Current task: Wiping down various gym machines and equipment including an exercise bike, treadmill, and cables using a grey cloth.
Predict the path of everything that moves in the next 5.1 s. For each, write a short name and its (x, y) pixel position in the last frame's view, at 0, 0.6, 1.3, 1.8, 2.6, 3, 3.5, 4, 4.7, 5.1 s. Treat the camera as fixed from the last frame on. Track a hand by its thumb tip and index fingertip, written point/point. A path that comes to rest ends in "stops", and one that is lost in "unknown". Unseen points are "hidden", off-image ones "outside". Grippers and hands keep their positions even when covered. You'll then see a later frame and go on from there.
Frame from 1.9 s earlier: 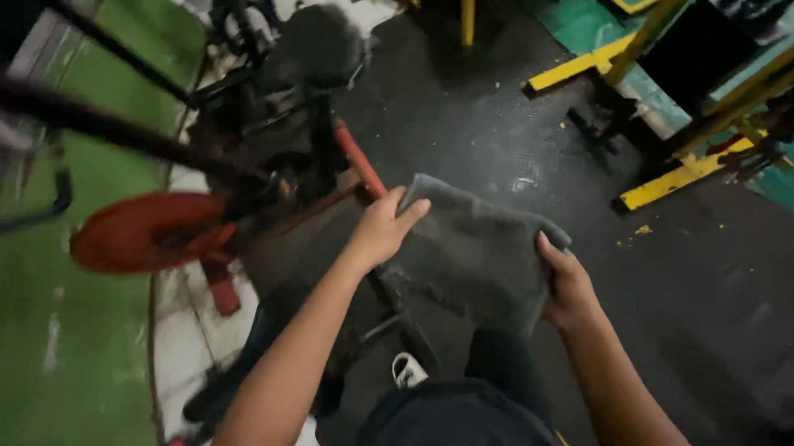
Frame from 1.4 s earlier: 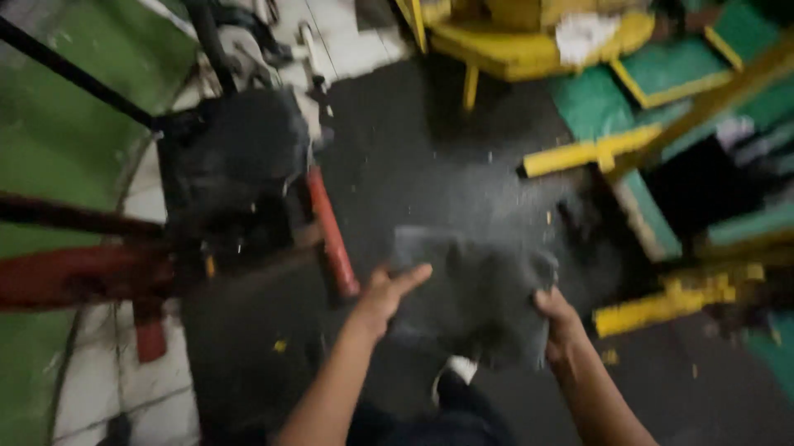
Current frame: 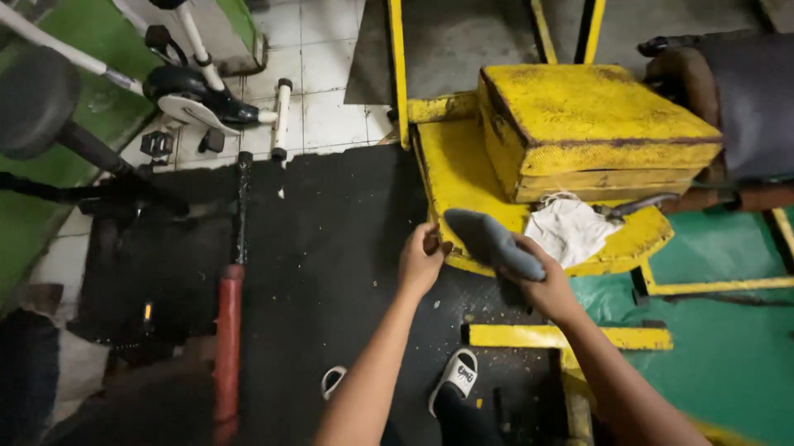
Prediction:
grey cloth: (494, 244) (494, 247) (465, 223) (478, 237) (618, 119) (596, 139) (593, 133) (664, 136) (677, 134) (605, 132)
left hand: (449, 243)/(435, 227) (459, 252)/(451, 239) (448, 237)/(440, 222) (448, 243)/(439, 228) (549, 106)/(554, 105) (571, 138)/(575, 131) (587, 118)/(597, 118) (637, 127)/(653, 121) (640, 127)/(656, 120) (590, 104)/(610, 95)
right hand: (502, 270)/(507, 240) (473, 265)/(487, 237) (462, 231)/(457, 216) (477, 255)/(475, 237) (584, 133)/(619, 119) (572, 129)/(597, 129) (562, 134)/(598, 124) (645, 131)/(679, 126) (654, 124)/(686, 121) (571, 130)/(599, 122)

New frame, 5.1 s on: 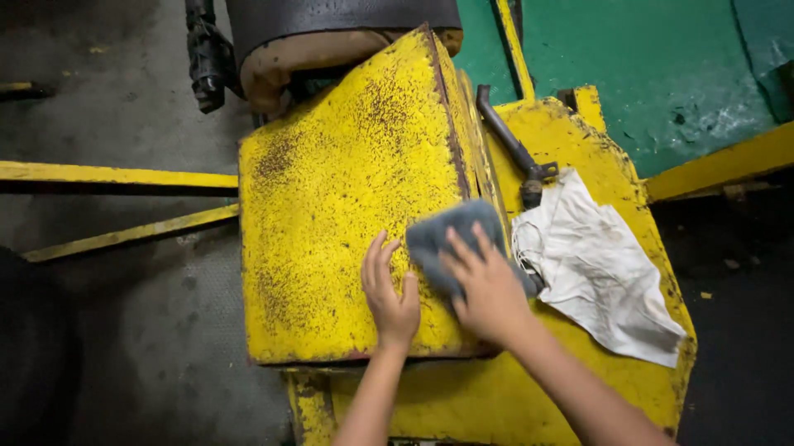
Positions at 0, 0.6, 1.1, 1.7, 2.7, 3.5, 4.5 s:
grey cloth: (459, 245) (448, 286) (438, 231) (416, 130) (438, 209) (524, 439) outside
left hand: (410, 272)/(395, 242) (408, 288)/(366, 263) (451, 244)/(435, 211) (427, 138)/(412, 111) (446, 231)/(427, 201) outside/(491, 439) outside
right hand: (457, 298)/(442, 255) (502, 343)/(483, 294) (461, 246)/(470, 210) (437, 140)/(444, 107) (452, 224)/(453, 191) outside/(529, 440) outside

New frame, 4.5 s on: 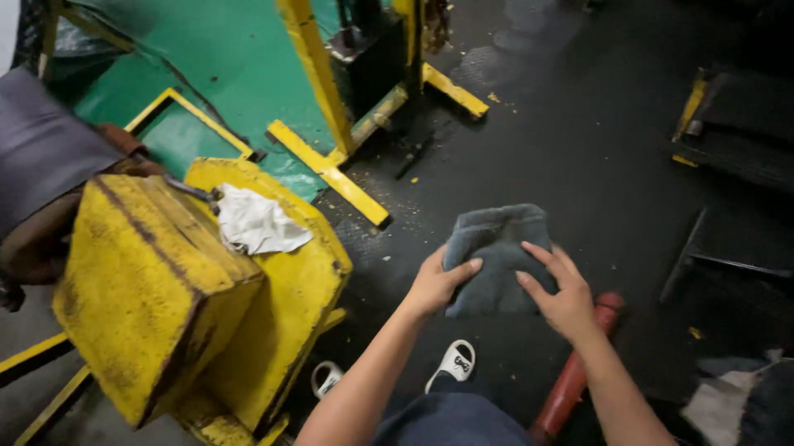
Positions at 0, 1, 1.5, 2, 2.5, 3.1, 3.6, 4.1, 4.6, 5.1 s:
grey cloth: (499, 258) (542, 43) outside outside outside outside outside outside outside outside
left hand: (479, 264)/(481, 246) (532, 47)/(524, 43) outside outside outside outside outside outside outside outside
right hand: (521, 277)/(529, 245) (568, 35)/(560, 41) outside outside outside outside outside outside outside outside

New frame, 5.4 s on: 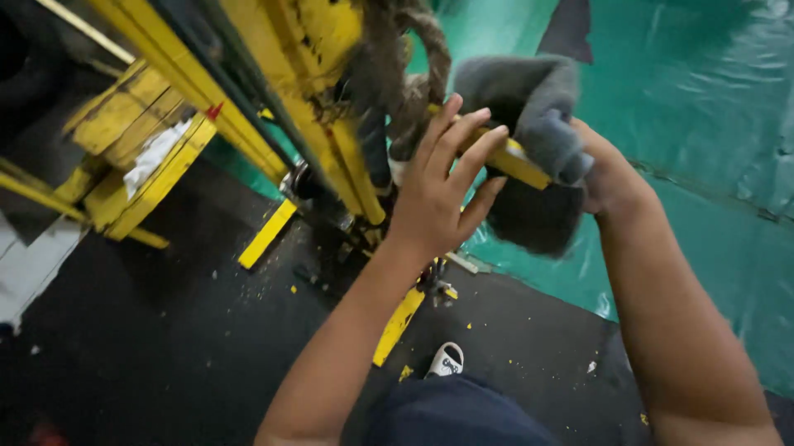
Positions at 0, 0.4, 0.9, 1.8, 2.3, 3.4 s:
grey cloth: (531, 142) (546, 196) (559, 194) (594, 187) (613, 231) (533, 129)
left hand: (498, 179)/(502, 132) (475, 275)/(465, 208) (498, 277)/(452, 222) (627, 253)/(586, 210) (621, 269)/(605, 226) (569, 139)/(552, 108)
right hand: (560, 132)/(533, 125) (553, 170)/(532, 148) unknown

